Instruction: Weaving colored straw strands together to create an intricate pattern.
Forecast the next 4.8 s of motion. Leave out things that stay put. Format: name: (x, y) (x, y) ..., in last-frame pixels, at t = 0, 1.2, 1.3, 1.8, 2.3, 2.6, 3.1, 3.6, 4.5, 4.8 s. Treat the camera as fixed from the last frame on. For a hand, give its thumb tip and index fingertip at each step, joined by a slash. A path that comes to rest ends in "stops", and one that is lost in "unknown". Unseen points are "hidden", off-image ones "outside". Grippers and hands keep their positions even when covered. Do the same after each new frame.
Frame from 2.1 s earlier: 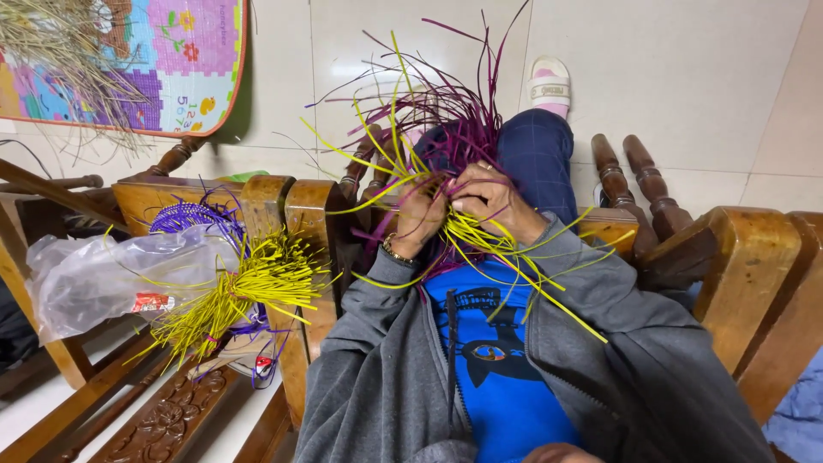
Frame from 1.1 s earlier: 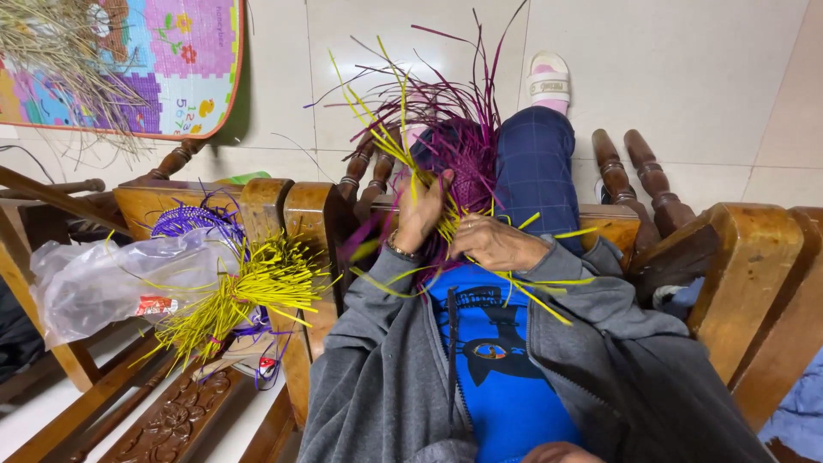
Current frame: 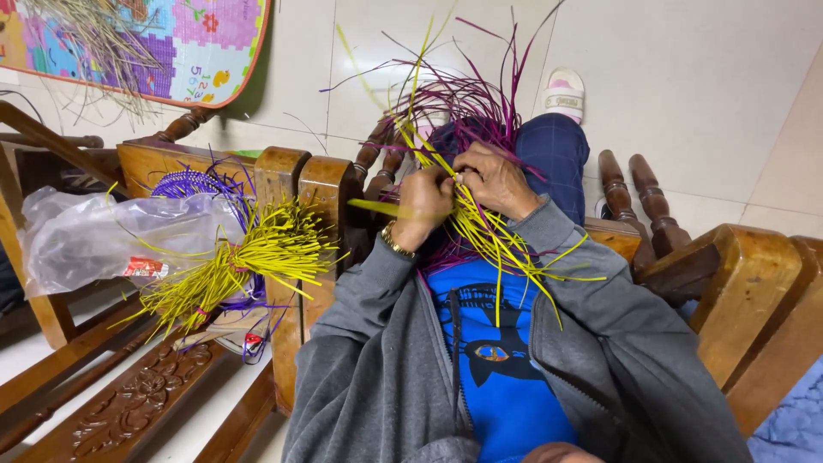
left hand: (450, 179)/(450, 178) (439, 187)/(440, 189) (441, 188)/(442, 190) (437, 200)/(442, 197) (439, 200)/(444, 197) (444, 194)/(444, 191) (443, 193)/(448, 196) (449, 185)/(450, 181) (449, 187)/(452, 179) (449, 188)/(447, 186)
right hand: (461, 172)/(449, 166) (468, 189)/(456, 178) (468, 196)/(455, 179) (443, 190)/(429, 188) (450, 206)/(445, 206) (441, 179)/(434, 177) (449, 203)/(444, 199) (451, 178)/(448, 174) (457, 175)/(456, 177) (465, 181)/(462, 187)

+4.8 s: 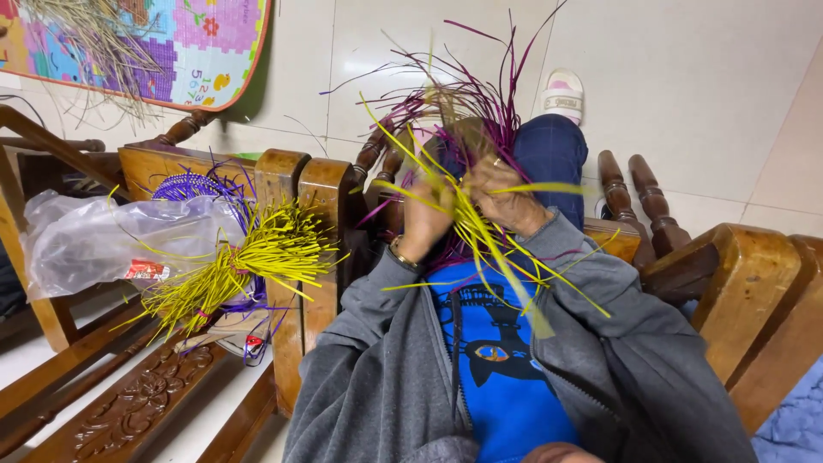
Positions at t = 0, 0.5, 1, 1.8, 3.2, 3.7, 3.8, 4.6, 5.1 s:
left hand: (449, 188)/(448, 187) (451, 185)/(457, 181) (454, 195)/(454, 187) (452, 190)/(451, 196) (436, 192)/(438, 200) (438, 195)/(436, 192) (437, 190)/(437, 188) (439, 191)/(430, 189) (466, 173)/(460, 176)
right hand: (465, 182)/(462, 188) (461, 184)/(457, 177) (462, 181)/(463, 187) (459, 170)/(455, 173) (460, 244)/(481, 233) stops

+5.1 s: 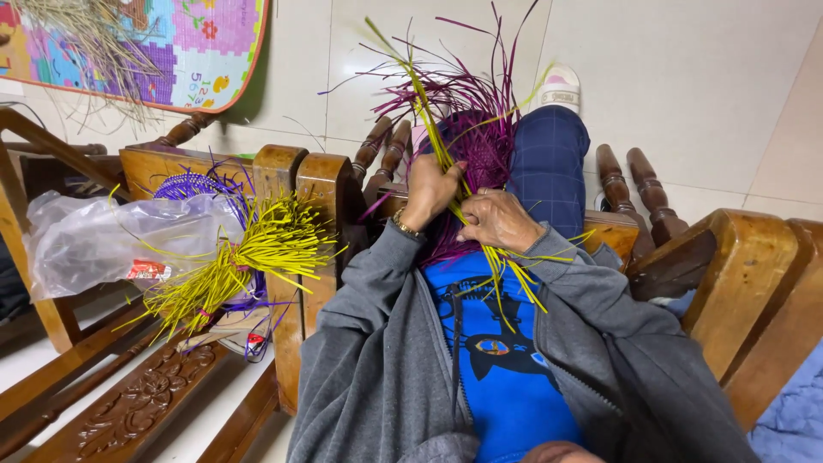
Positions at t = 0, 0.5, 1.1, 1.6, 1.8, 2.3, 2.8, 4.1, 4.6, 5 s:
magenta and yellow straw weaving: (469, 175) (461, 192) (459, 181) (466, 183) (461, 187) (463, 185) (467, 186) (458, 182) stops
left hand: (462, 165)/(456, 168) (445, 183)/(445, 187) (452, 185)/(453, 182) (455, 175)/(448, 177) (461, 176)/(452, 170) (466, 178)/(467, 171) (458, 182)/(447, 176) (445, 178)/(447, 177) (451, 179)/(448, 178) (449, 172)/(450, 170)
right hand: (459, 236)/(479, 224) (476, 242)/(481, 235) (443, 179)/(443, 141) (470, 98)/(468, 117) (465, 173)/(459, 174) (465, 170)/(458, 169) (398, 282)/(404, 282) (457, 177)/(451, 164) (455, 171)/(456, 173) (455, 169)/(455, 168)

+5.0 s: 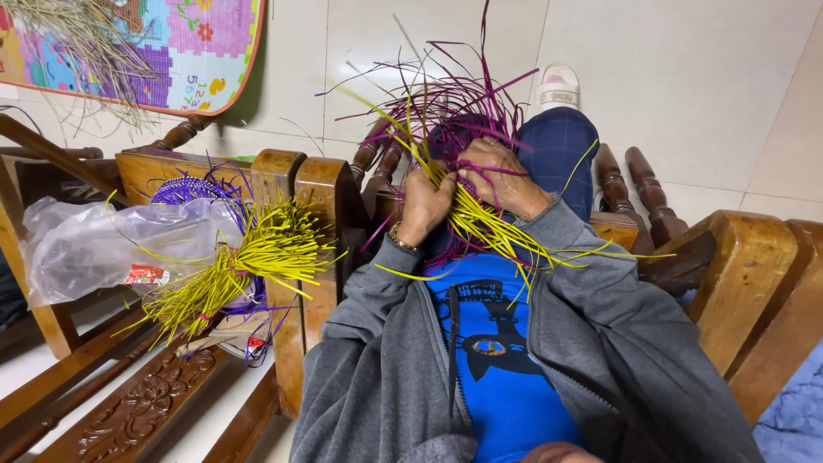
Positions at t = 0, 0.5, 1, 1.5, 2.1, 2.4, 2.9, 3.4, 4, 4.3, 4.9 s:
left hand: (452, 172)/(452, 169) (452, 172)/(455, 175) (458, 177)/(456, 177) (450, 179)/(453, 178) (449, 182)/(453, 176) (449, 179)/(453, 180) (448, 186)/(451, 186) (443, 185)/(449, 188) (453, 179)/(453, 177) (453, 185)/(453, 184) (437, 152)/(437, 154)
right hand: (458, 168)/(459, 168) (459, 180)/(460, 182) (458, 164)/(448, 166) (469, 181)/(463, 193) (461, 176)/(441, 177) (471, 194)/(449, 174) (446, 170)/(433, 173) (457, 187)/(450, 192) (452, 172)/(462, 174) (459, 176)/(455, 181) (472, 211)/(473, 188)

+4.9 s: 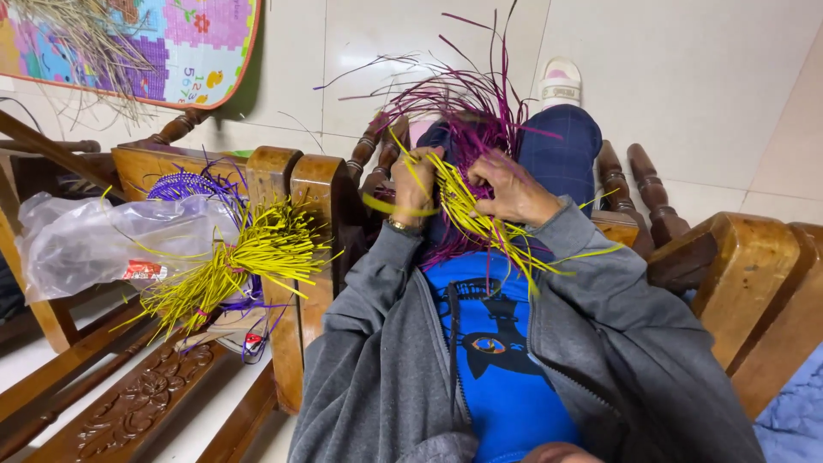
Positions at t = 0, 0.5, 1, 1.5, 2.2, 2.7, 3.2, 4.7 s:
magenta and yellow straw weaving: (465, 184) (466, 185) (466, 189) (462, 190) (455, 192) (444, 192) stops
left hand: (438, 148)/(437, 151) (439, 169)/(424, 178) (441, 189)/(443, 196) (420, 210)/(414, 206) (439, 195)/(442, 192) (431, 199)/(434, 198) (432, 199)/(434, 194) (438, 205)/(439, 212)
right hand: (472, 210)/(473, 186) (470, 225)/(471, 189) (434, 166)/(439, 162) (436, 186)/(440, 169) (438, 194)/(432, 188) (434, 195)/(435, 191) (433, 195)/(433, 196) (431, 198)/(429, 204)

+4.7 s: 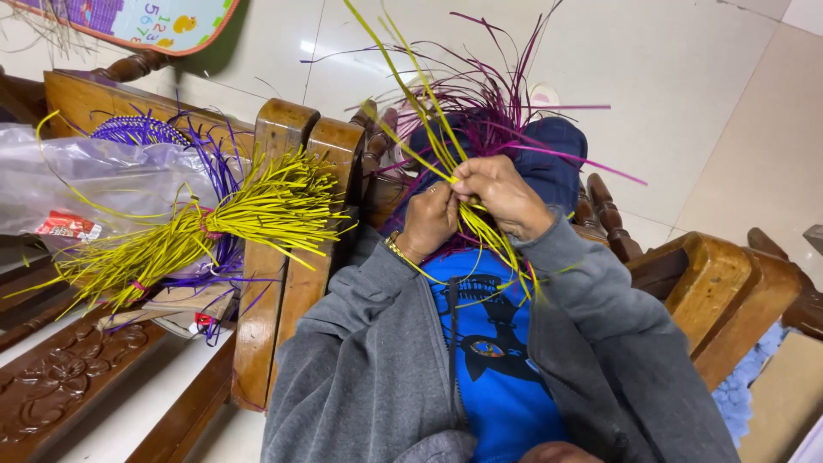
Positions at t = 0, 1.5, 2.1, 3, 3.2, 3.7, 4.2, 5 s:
magenta and yellow straw weaving: (465, 184) (468, 178) (462, 179) (466, 175) (466, 176) (467, 176) (474, 174) (477, 169)
left hand: (453, 194)/(452, 201) (447, 181)/(449, 183) (446, 180)/(448, 185) (457, 182)/(455, 185) (450, 178)/(449, 177) (452, 177)/(451, 177) (458, 164)/(457, 171) (472, 157)/(472, 153)
right hand: (458, 182)/(455, 188) (463, 198)/(470, 201) (455, 189)/(450, 186) (456, 166)/(449, 165) (458, 154)/(454, 153) (469, 169)/(464, 171) (451, 227)/(465, 209) (477, 160)/(470, 148)

